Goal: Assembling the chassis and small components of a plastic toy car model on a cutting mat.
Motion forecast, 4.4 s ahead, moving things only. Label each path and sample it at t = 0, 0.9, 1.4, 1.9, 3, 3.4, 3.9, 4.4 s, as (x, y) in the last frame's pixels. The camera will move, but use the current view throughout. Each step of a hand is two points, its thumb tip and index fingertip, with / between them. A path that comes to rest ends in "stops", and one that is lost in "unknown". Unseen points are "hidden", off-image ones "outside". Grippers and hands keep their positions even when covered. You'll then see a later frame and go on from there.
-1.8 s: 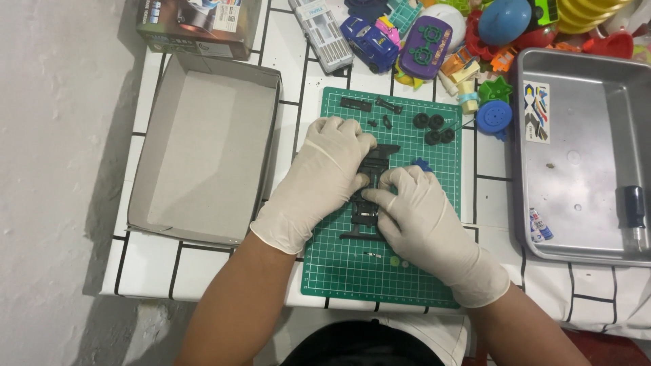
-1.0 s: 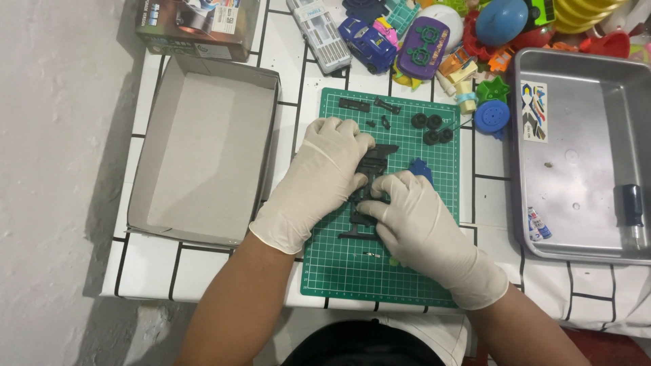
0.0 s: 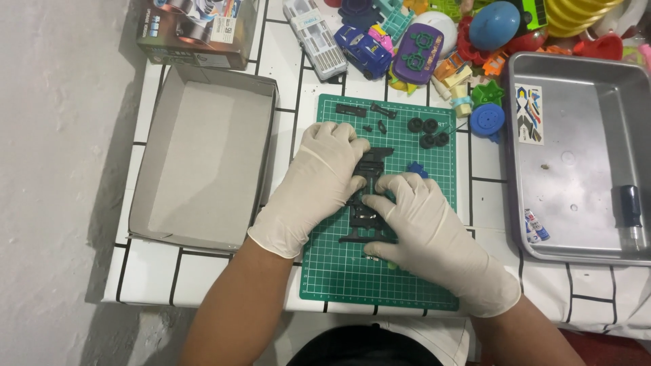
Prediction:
black toy car chassis: (367, 194) (401, 156) (402, 153) (400, 148) (397, 146) (396, 144) (378, 132) (364, 128)
left hand: (364, 178)/(363, 152) (378, 128)/(420, 136) (377, 132)/(425, 134) (378, 135)/(424, 137) (375, 129)/(427, 130) (372, 126)/(425, 127) (355, 110)/(404, 108) (344, 105)/(387, 96)
right hand: (370, 252)/(372, 206) (392, 223)/(398, 163) (388, 217)/(395, 184) (389, 214)/(396, 176) (388, 219)/(408, 155) (387, 216)/(409, 154) (421, 177)/(429, 161) (379, 265)/(382, 247)

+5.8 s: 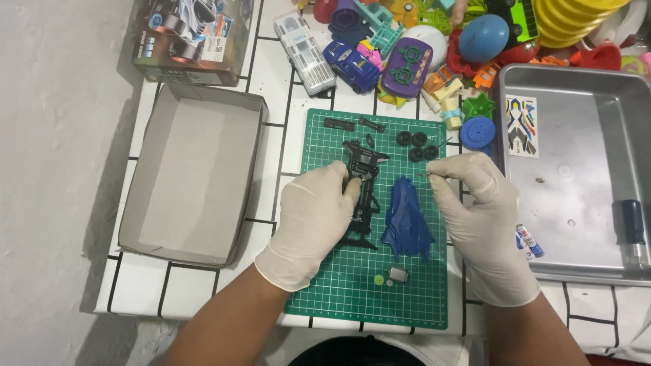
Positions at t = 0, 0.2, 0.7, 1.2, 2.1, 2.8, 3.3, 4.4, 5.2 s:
small metal contact strip: (426, 173) (417, 177) (396, 188) (396, 189) (401, 175) (364, 186) (356, 169) hidden hidden
left hand: (354, 180)/(346, 192) (354, 182)/(344, 197) (359, 179)/(343, 193) (396, 197)/(389, 192) (390, 184)/(392, 160) (364, 181)/(369, 176) (351, 165)/(353, 164) (349, 177)/(348, 168) (351, 175)/(345, 166)
right hand: (432, 177)/(428, 169) (425, 178)/(419, 170) (406, 187)/(400, 178) (400, 192)/(395, 181) (407, 182)/(405, 170) (377, 195)/(381, 175) (364, 172)/(364, 171) (367, 182)/(371, 188) (366, 181)/(371, 186)

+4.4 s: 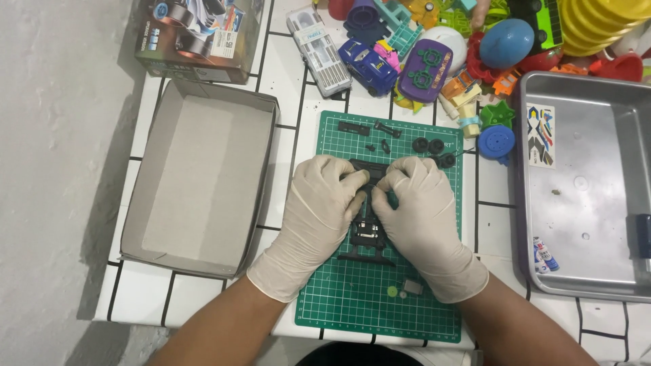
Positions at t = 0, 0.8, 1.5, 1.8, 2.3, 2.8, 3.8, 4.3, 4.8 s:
tiny black switch piece: (370, 147) (370, 147) (370, 147) (370, 147) (370, 147) (370, 147) (370, 147) (372, 149) (396, 170)
left hand: (366, 186)/(365, 176) (368, 184)/(362, 174) (365, 193)/(366, 173) (365, 190)/(362, 174) (368, 188)/(363, 186) (372, 184)/(364, 183) (363, 177)/(368, 167) (368, 148)/(364, 153) (378, 169)/(381, 167)
right hand: (382, 189)/(385, 196) (380, 188)/(386, 194) (379, 188)/(385, 195) (383, 186)/(388, 195) (380, 188)/(386, 196) (382, 191)/(384, 192) (404, 183)/(397, 166) (415, 180)/(406, 163) (407, 185)/(405, 171)

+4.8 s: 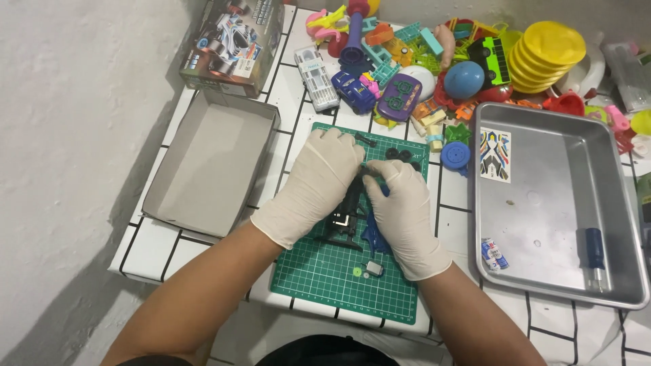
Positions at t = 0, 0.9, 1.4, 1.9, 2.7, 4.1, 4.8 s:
black toy car chassis: (349, 204) (349, 204) (349, 204) (347, 205) (350, 192) stops
left hand: (349, 165)/(351, 163) (353, 175)/(346, 170) (343, 178)/(335, 157) (343, 184)/(327, 179) (345, 169)/(342, 155) (349, 175)/(352, 165) (350, 176)/(352, 164)
right hand: (371, 179)/(370, 167) (358, 177)/(356, 173) (360, 179)/(358, 176) (358, 180)/(356, 175) (365, 170)/(364, 166) stops

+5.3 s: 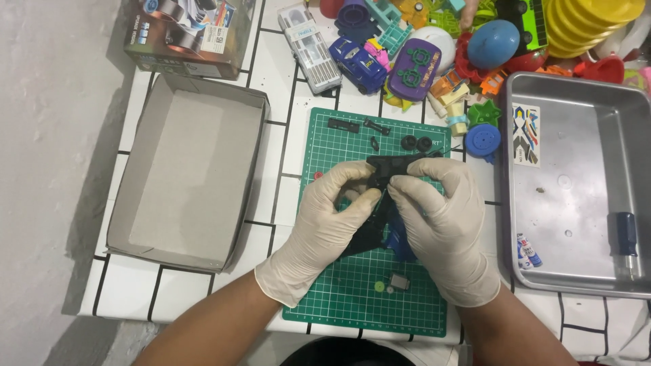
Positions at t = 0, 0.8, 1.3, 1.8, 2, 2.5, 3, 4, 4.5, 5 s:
black toy car chassis: (378, 205) (367, 207) (368, 208) (368, 207) (369, 207) (366, 208) (366, 208) (363, 205) stops
left hand: (379, 190)/(378, 175) (372, 181)/(374, 167) (372, 183)/(373, 168) (373, 182)/(372, 168) (372, 181)/(373, 168) (372, 176)/(371, 170) (371, 180)/(372, 177) (358, 173)/(360, 167) (354, 169)/(356, 164) (357, 170)/(360, 170)
right hand: (396, 179)/(396, 182) (382, 194)/(383, 152) (383, 193)/(385, 155) (384, 189)/(386, 153) (386, 189)/(386, 155) (381, 191)/(384, 159) (383, 193)/(383, 159) (347, 241)/(375, 152) (355, 268)/(369, 156) (349, 272)/(365, 157)

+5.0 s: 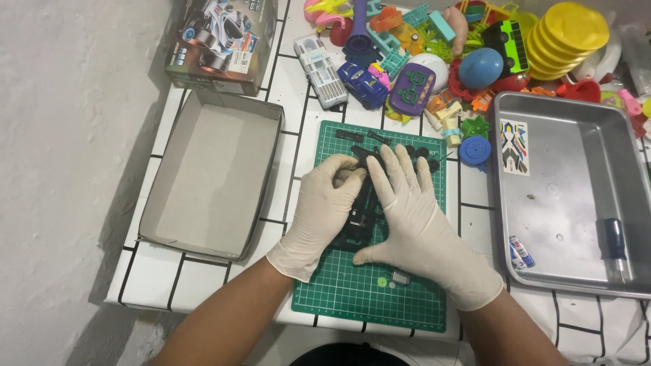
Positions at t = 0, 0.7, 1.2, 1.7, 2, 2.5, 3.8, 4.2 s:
flat black rectangular cover plate: (350, 135) (350, 135) (352, 138) (349, 144) (358, 140) (389, 170) (368, 173) (367, 175)
left hand: (362, 170)/(364, 171) (333, 152)/(343, 131) (337, 150)/(345, 133) (332, 144)/(344, 137) (342, 145)/(352, 121) (377, 171)/(382, 147) (359, 174)/(363, 167) (354, 179)/(357, 172)
right hand: (353, 266)/(368, 158) (353, 263)/(358, 163) (354, 271)/(355, 168) (382, 190)/(395, 145) (397, 180)/(405, 143) (393, 180)/(400, 155) (382, 185)/(377, 169) (380, 187)/(375, 174)

